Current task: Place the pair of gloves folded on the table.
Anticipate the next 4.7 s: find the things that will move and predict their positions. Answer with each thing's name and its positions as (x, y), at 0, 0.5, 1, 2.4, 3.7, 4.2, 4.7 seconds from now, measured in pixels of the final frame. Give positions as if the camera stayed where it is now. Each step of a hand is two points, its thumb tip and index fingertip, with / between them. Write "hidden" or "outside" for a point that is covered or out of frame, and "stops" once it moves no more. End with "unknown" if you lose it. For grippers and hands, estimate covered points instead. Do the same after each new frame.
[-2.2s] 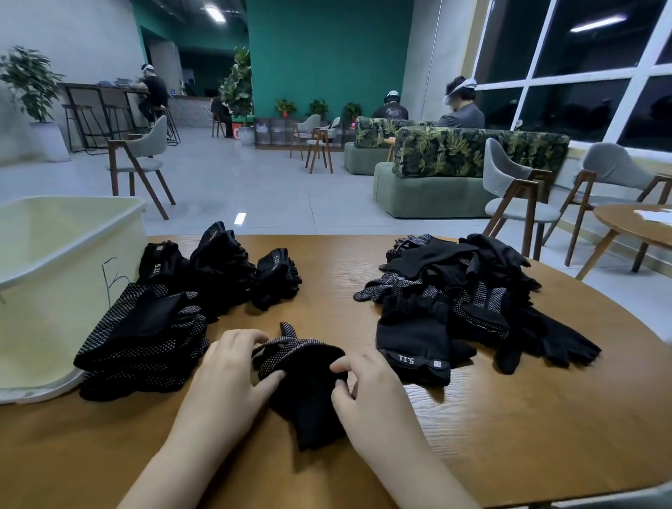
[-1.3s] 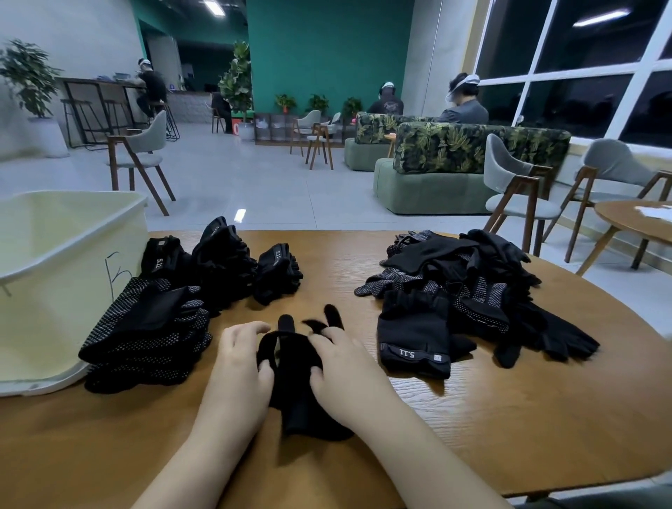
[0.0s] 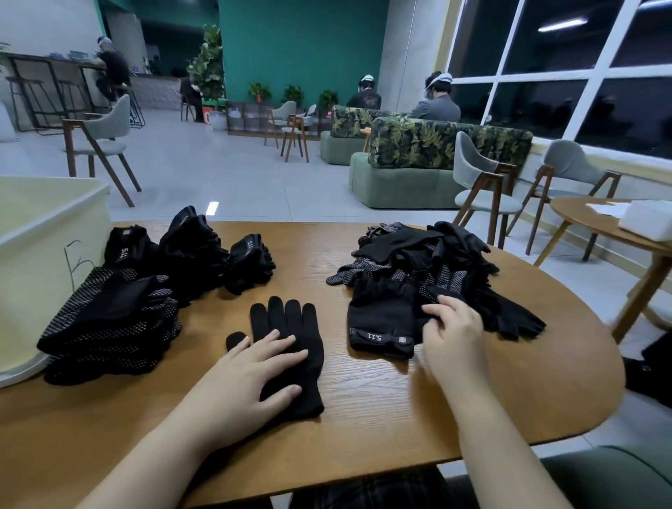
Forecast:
black dotted-grip glove: (446, 290) (446, 288) (432, 277) (474, 305) stops
black dotted-grip glove with logo: (359, 273) (359, 273) (359, 273) (359, 278) (438, 289) (448, 317) (448, 317)
left hand: (305, 390)/(312, 345) (302, 391)/(317, 349) (303, 391)/(314, 350) (292, 368)/(306, 345) (296, 369)/(307, 349) (292, 370)/(306, 350) (293, 374)/(305, 354)
right hand: (436, 320)/(423, 307) (454, 308)/(450, 286) (449, 293)/(449, 261) (386, 280)/(378, 266) (481, 279)/(466, 290) (398, 283)/(399, 283) (401, 270)/(400, 268)

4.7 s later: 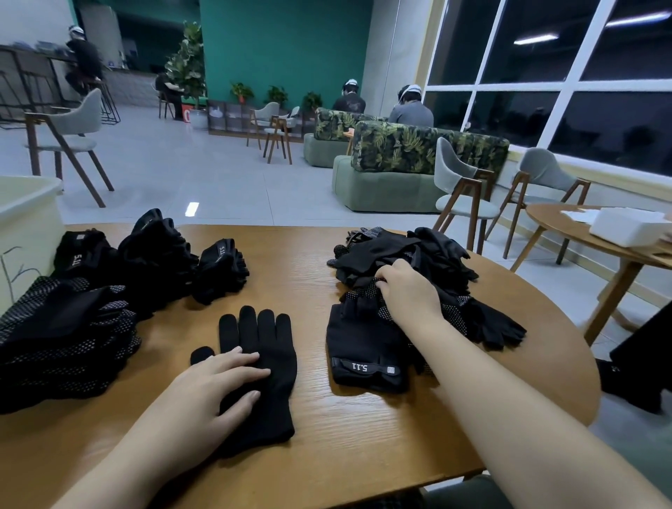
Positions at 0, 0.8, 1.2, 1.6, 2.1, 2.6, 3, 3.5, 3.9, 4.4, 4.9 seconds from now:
black dotted-grip glove with logo: (368, 299) (278, 294) (242, 293) (228, 334) (229, 316) (246, 322) (250, 367) (252, 372) (246, 372) (250, 369) (252, 369)
left hand: (261, 393)/(276, 370) (290, 342)/(258, 272) (233, 295)/(236, 283) (258, 343)/(240, 297) (212, 306)/(225, 297) (207, 273)/(222, 267) (222, 318)/(228, 292) (226, 391)/(232, 352) (208, 331)/(228, 317) (211, 376)/(220, 361) (222, 414)/(238, 398)
right hand: (380, 278)/(379, 276) (297, 259)/(289, 252) (269, 273)/(264, 260) (261, 330)/(225, 310) (256, 328)/(249, 293) (257, 311)/(273, 277) (261, 365)/(283, 306) (271, 361)/(285, 343) (273, 364)/(281, 356) (300, 347)/(289, 356) (291, 343)/(252, 340)

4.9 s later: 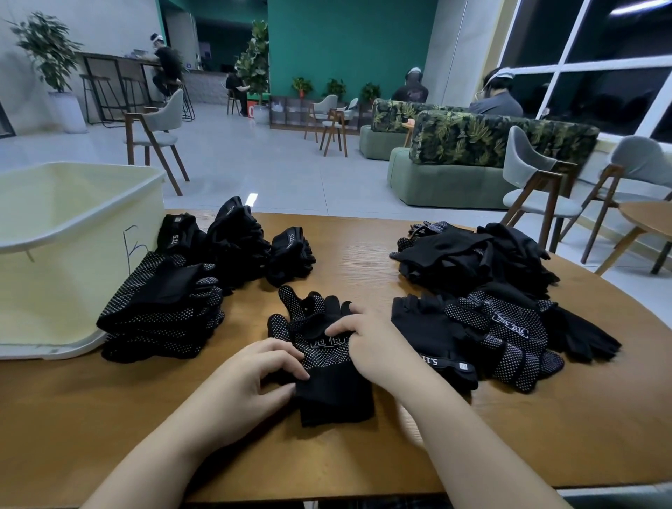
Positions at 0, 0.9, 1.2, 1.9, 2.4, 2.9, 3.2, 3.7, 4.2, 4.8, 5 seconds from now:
black dotted-grip glove with logo: (323, 352) (319, 349) (324, 349) (323, 348) (321, 356) (325, 356) (324, 357) (317, 365) (318, 366) (319, 355) (322, 356)
left hand: (300, 390)/(312, 377) (305, 395)/(320, 387) (318, 415)/(320, 375) (314, 428)/(313, 395) (316, 420)/(318, 408) (306, 400)/(300, 399) (307, 403)/(314, 372) (293, 377)/(295, 351) (293, 379)/(294, 357) (285, 420)/(318, 410) (307, 426)/(315, 409)
right hand: (359, 331)/(322, 325) (335, 358)/(328, 345) (325, 406)/(319, 393) (322, 397)/(320, 397) (336, 338)/(328, 336) (306, 296)/(319, 279) (319, 293)/(308, 285) (290, 312)/(302, 314) (295, 313)/(301, 318) (334, 374)/(327, 368) (333, 419)/(327, 395)

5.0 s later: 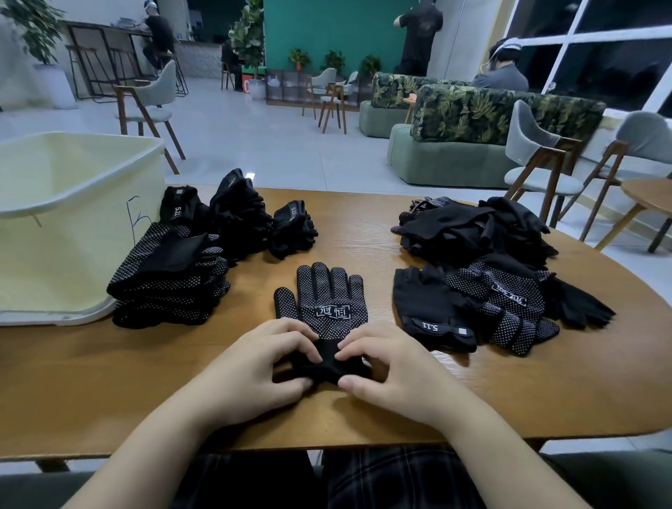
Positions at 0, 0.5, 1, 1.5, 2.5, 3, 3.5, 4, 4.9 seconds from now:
black dotted-grip glove: hidden (326, 324) (323, 292) (316, 298) (316, 287) (319, 284) (292, 289) (240, 260) (184, 260)
black dotted-grip glove with logo: (327, 320) (327, 309) (323, 290) (316, 296) (313, 285) (314, 282) (294, 265) (240, 235) (187, 253)
left hand: (313, 384)/(321, 369) (318, 341)/(308, 322) (303, 274)/(296, 261) (320, 301)/(304, 287) (287, 267)/(266, 245) (304, 264)/(290, 233) (290, 242)/(328, 216) (233, 212)/(255, 185) (154, 235)/(156, 219)
right hand: (338, 378)/(332, 357) (341, 324)/(342, 331) (339, 259)/(347, 265) (328, 276)/(326, 275) (349, 282)/(345, 265) (336, 284)/(338, 263) (305, 248)/(323, 194) (256, 210)/(247, 196) (164, 217)/(182, 219)

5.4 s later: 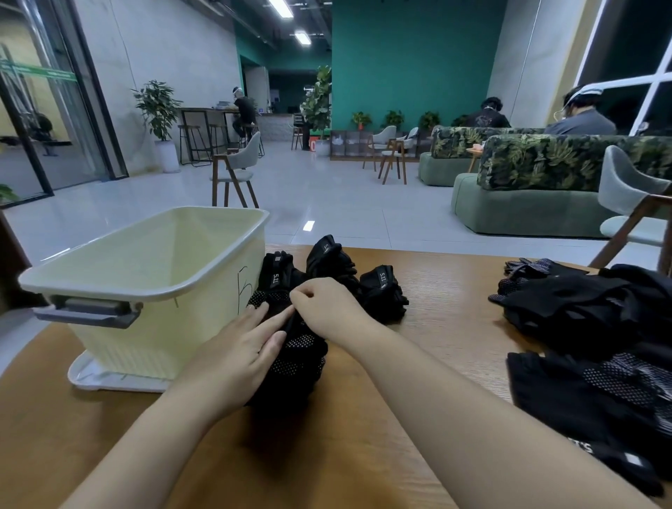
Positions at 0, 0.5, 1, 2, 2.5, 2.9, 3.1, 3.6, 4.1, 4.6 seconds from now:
black dotted-grip glove with logo: (286, 327) (264, 321) stops
black dotted-grip glove: hidden hidden hidden hidden hidden hidden hidden hidden (667, 464) (634, 487)
black dotted-grip glove with logo: (630, 390) (630, 390) (630, 390) (630, 390) (630, 390) (630, 390) (630, 390) (630, 390) (649, 400) (613, 410)
black fingerless 5.11 glove: (567, 409) (567, 409) (560, 396) (555, 410) (524, 415) (532, 418) (521, 391) (453, 406) (479, 433) (479, 433)
left hand: (283, 325)/(295, 293) (341, 358)/(348, 339) (459, 445)/(457, 443) (538, 437)/(543, 434) (548, 487)/(518, 439) (509, 427)/(567, 405) (473, 392)/(515, 361) (407, 428)/(408, 400) (438, 447)/(455, 408) (447, 465)/(474, 422)
right hand: (296, 292)/(293, 313) (380, 348)/(368, 323) (525, 430)/(530, 403) (628, 424)/(600, 392) (599, 438)/(568, 423) (601, 435)/(568, 418) (593, 428)/(568, 415) (590, 427)/(567, 412) (668, 432)/(665, 388) (616, 424)/(604, 405)

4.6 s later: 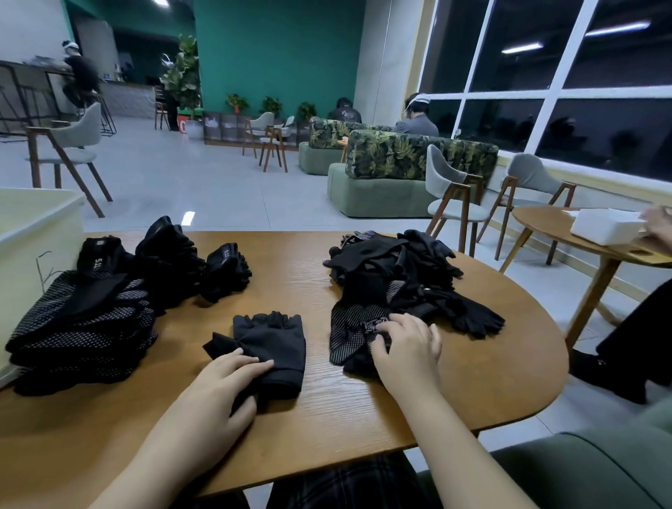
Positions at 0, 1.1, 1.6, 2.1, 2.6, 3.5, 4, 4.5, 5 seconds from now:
black dotted-grip glove: (362, 362) (375, 372) stops
black dotted-grip glove with logo: (363, 320) (378, 338) stops
black fingerless 5.11 glove: (464, 313) (462, 290) (366, 306) (260, 326) (201, 322) (306, 334) (431, 331) (443, 343) (439, 340)
left hand: (258, 389)/(278, 351) (260, 396)/(281, 360) (280, 386)/(281, 351) (238, 326)/(223, 291) (185, 317)/(169, 279) (298, 369)/(304, 313) (290, 372)/(300, 351) (289, 374)/(301, 351) (289, 378)/(300, 354)
right hand: (380, 333)/(377, 324) (441, 305)/(460, 284) (381, 297)/(382, 278) (303, 314)/(296, 296) (294, 346)/(285, 341) (321, 328)/(320, 299) (450, 320)/(457, 308) (411, 306)/(407, 294) (444, 314)/(448, 327)

